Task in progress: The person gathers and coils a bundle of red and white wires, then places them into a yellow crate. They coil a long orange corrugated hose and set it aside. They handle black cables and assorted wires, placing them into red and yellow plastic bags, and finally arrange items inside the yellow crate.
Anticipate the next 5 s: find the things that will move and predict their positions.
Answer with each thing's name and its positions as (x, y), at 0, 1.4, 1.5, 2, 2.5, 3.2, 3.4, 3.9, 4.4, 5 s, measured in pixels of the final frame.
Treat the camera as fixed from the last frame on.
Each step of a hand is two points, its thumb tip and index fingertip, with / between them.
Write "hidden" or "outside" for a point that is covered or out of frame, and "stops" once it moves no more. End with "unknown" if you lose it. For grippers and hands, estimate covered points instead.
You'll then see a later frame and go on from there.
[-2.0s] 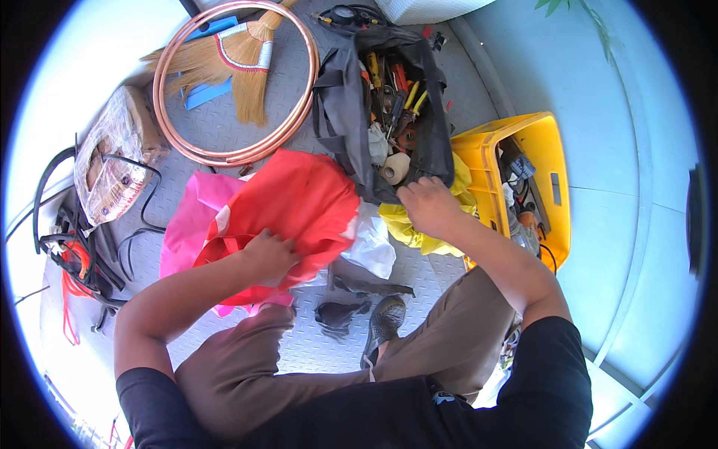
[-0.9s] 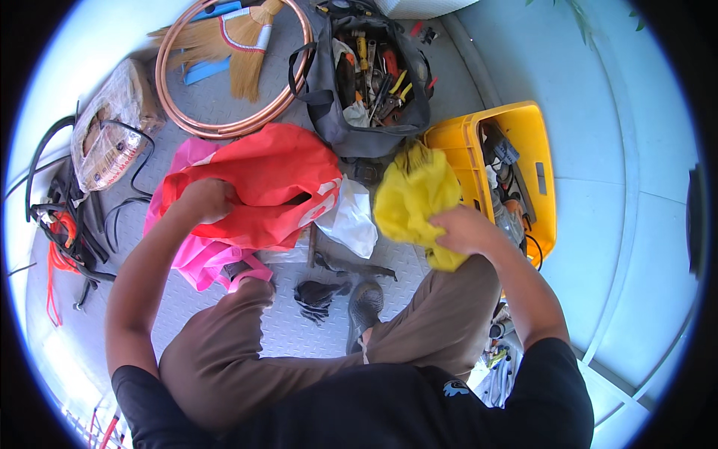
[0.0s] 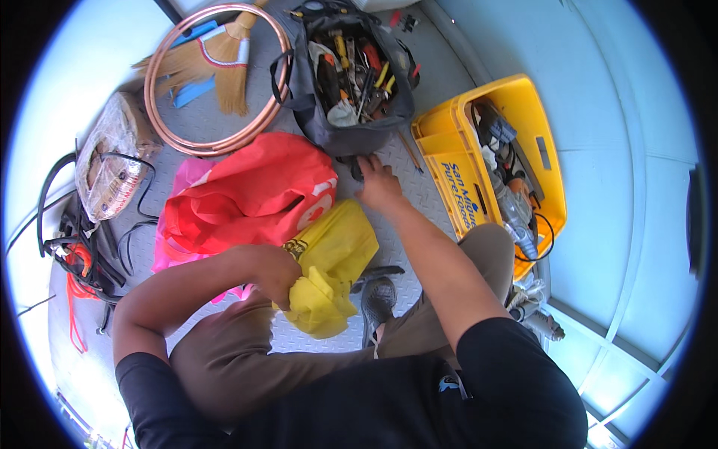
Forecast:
yellow printed bag: (329, 267) (326, 206) (333, 228) (348, 204) (341, 234) (349, 253) (356, 240) (362, 203) (410, 57) (349, 97)
left hand: (286, 311)/(282, 293) (282, 269)/(284, 261) (272, 293)/(271, 286) (309, 289)/(312, 267) (282, 298)/(277, 291) (240, 328)/(243, 309) (273, 322)/(268, 306) (320, 171)/(327, 151) (298, 154)/(302, 157) (279, 171)/(280, 171)
right hand: (361, 191)/(363, 160) (356, 240)/(359, 227) (365, 250)/(368, 233) (365, 204)/(364, 193) (374, 244)/(383, 227) (453, 281)/(456, 248) (457, 250)/(455, 212) (400, 209)/(380, 188) (473, 31)/(437, 20) (367, 140)/(375, 119)

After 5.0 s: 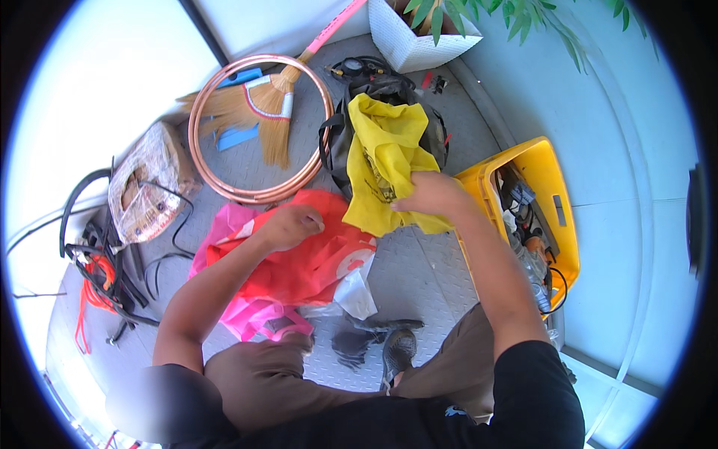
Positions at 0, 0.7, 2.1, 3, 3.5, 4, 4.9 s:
red tote bag: (303, 258) (303, 258) (303, 258) (295, 250) (311, 243) (315, 248) (286, 259)
pressure gauge with coiled black hoses: (361, 70) (366, 79) (329, 257) (328, 235) (415, 185) (416, 206) (319, 261)
left hand: (320, 228)/(319, 227) (413, 85)/(379, 76) (329, 248)/(338, 224) (278, 164)/(282, 175) (252, 187)/(249, 160) (323, 247)/(333, 228) (121, 222)/(118, 113)
right hand: (402, 205)/(409, 184) (464, 182)/(468, 172) (362, 261)/(361, 231) (343, 262)/(346, 258) (460, 178)/(457, 180) (472, 202)/(466, 204) (343, 298)/(332, 295)

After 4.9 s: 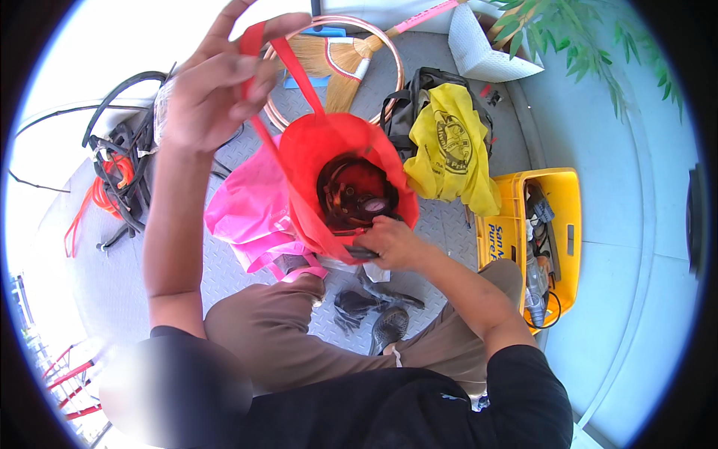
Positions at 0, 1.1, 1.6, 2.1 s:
red tote bag: (346, 185) (357, 211) (349, 247) (340, 255)
left hand: (246, 65)/outside (312, 227)/(321, 196) (351, 233)/(342, 239) (319, 225)/(331, 205)
right hand: (369, 250)/(360, 245) (391, 248)/(399, 238) (333, 234)/(346, 205) (383, 241)/(390, 219)

